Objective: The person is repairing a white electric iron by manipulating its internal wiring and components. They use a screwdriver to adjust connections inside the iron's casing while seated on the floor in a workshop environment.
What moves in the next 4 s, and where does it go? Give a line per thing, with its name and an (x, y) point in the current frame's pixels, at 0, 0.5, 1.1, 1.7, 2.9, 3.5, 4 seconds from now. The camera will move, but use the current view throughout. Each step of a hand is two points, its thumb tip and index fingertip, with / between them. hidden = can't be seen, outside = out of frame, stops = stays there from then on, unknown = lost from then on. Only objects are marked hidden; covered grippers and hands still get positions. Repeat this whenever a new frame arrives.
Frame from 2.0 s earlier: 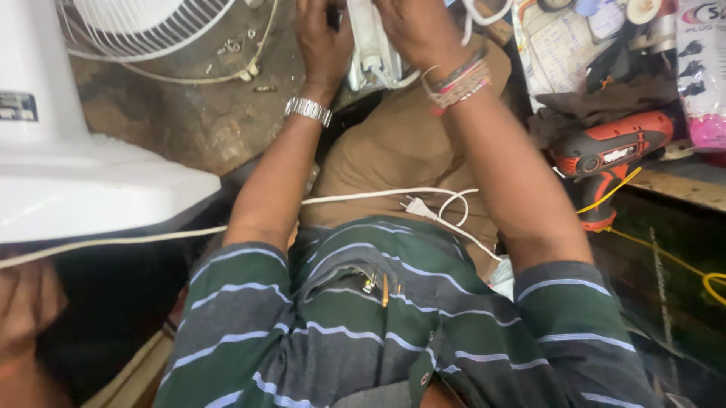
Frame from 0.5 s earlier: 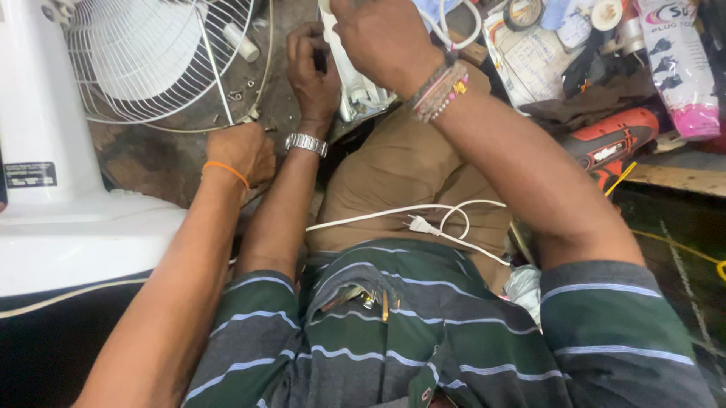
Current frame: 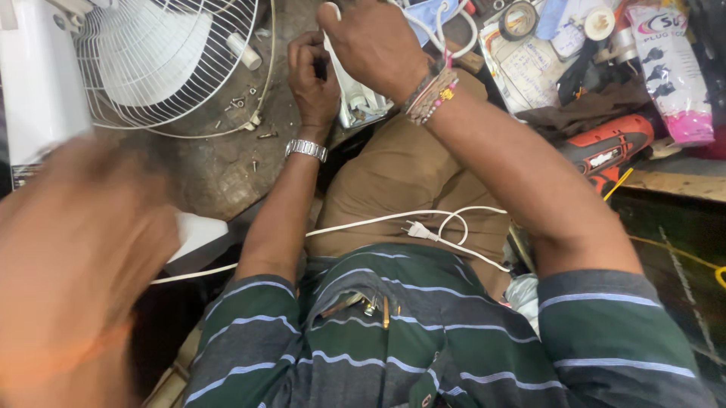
right hand: (331, 33)/(336, 23) (352, 46)/(363, 49) (333, 48)/(331, 40) (336, 55)/(331, 29) (345, 58)/(347, 37) (359, 58)/(365, 46) (354, 54)/(353, 44)

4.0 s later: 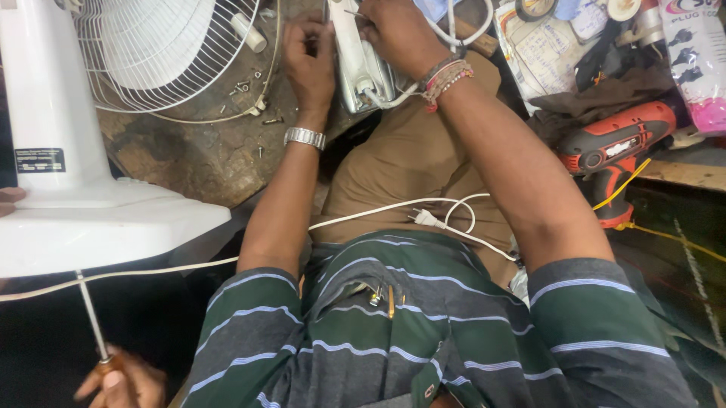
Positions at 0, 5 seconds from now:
right hand: (364, 33)/(363, 22) (389, 57)/(401, 49)

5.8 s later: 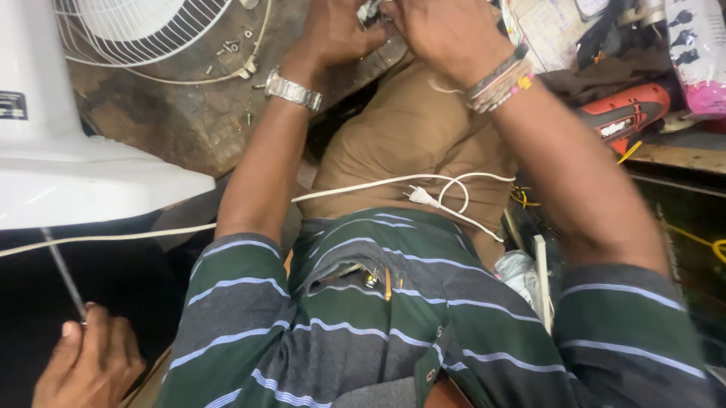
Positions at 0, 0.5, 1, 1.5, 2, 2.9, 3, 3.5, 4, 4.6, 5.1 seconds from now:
white electric iron: (370, 11) (385, 2) outside outside outside outside outside outside outside outside outside
left hand: (382, 23)/(374, 6) (396, 9)/(391, 2) (402, 13)/outside (405, 26)/outside (406, 16)/(395, 5) (402, 18)/outside (403, 13)/outside (395, 32)/(411, 3) (397, 27)/outside outside outside
right hand: (399, 13)/(415, 2) outside outside outside outside outside outside (389, 23)/outside (414, 23)/(413, 2) (405, 18)/outside (407, 22)/outside

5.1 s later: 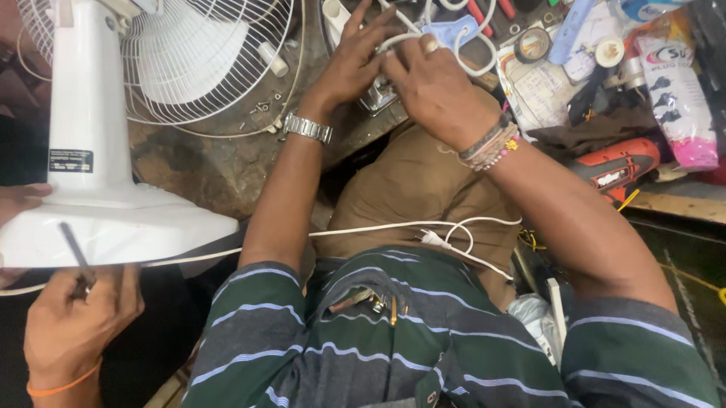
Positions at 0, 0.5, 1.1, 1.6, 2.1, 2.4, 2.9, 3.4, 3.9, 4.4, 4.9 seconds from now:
white electric iron: (363, 54) (376, 79) (373, 78) (360, 74) (372, 77) (371, 79) (370, 78) (366, 81) (361, 73) (355, 64) (348, 57)
iron's thick white power cord: (459, 43) (468, 54) (471, 51) (441, 43) (475, 53) (465, 55) (467, 54) (465, 52) (449, 44) (442, 29) (438, 23)
left hand: (390, 53)/(398, 28) (390, 52)/(386, 36) (386, 49)/(381, 39) (389, 53)/(394, 28) (381, 50)/(380, 51) (377, 49)/(371, 53) (379, 48)/(373, 55) (376, 46)/(376, 53) (375, 41)/(381, 45) (369, 40)/(375, 15) (380, 42)/(388, 9)
right hand: (402, 81)/(393, 61) (394, 74)/(401, 56) (396, 66)/(394, 53) (396, 76)/(385, 55) (405, 72)/(405, 67) (385, 79)/(396, 71) (380, 78)/(392, 68) (374, 74)/(387, 74) (364, 62)/(358, 64) (361, 65)/(356, 64) (375, 48)/(363, 33)

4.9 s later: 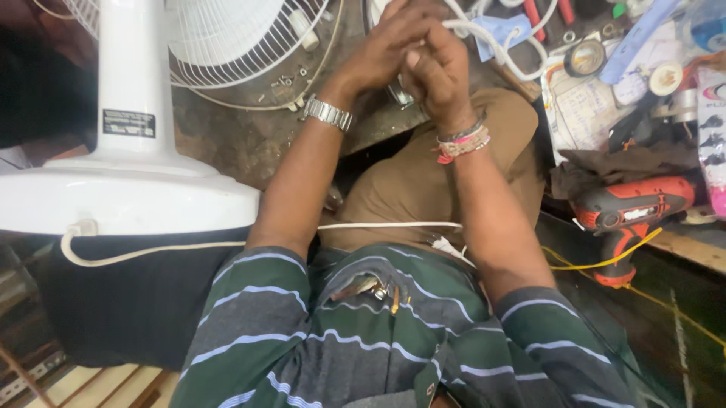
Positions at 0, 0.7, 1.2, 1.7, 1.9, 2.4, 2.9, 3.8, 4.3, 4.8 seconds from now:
white electric iron: (391, 57) (385, 52) (390, 58) (403, 66) (394, 75) (396, 75) (400, 75) (397, 73) stops
iron's thick white power cord: (495, 43) (493, 41) (491, 48) (505, 57) (496, 60) (493, 59) (498, 57) (502, 59) (509, 60) (508, 60)
left hand: (426, 47)/(441, 14) (419, 37)/(439, 11) (420, 48)/(434, 12) (418, 35)/(414, 42) (420, 41)/(415, 35) (418, 42)/(419, 27) (421, 46)/(427, 21) (422, 47)/(428, 36) (423, 46)/(429, 24) (425, 47)/(428, 13)
right hand: (424, 56)/(414, 36) (411, 60)/(398, 55) (422, 59)/(411, 44) (408, 82)/(437, 76) (414, 95)/(417, 88) (413, 83)/(415, 73) (416, 76)/(418, 71) (418, 72)/(423, 64) (416, 70)/(420, 62) (415, 82)/(412, 69)

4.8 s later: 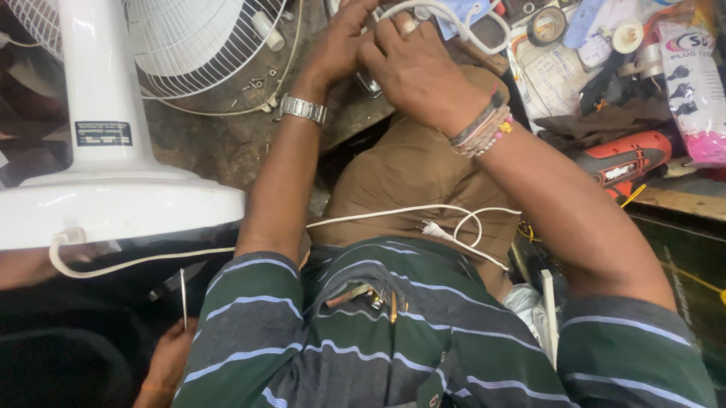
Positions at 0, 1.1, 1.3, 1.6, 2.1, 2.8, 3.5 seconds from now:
white electric iron: (363, 57) (374, 47) (372, 47) stops
left hand: (386, 32)/outside (361, 13)/(354, 20) (359, 12)/(351, 25) (357, 13)/(349, 21) (358, 14)/(346, 28) (357, 17)/(350, 23) (356, 19)/(353, 22)
right hand: (378, 66)/(373, 53) (410, 64)/(417, 55) (408, 61)/(425, 58) (391, 67)/(405, 62) (404, 61)/(422, 59) (399, 63)/(418, 60) (399, 64)/(400, 46)

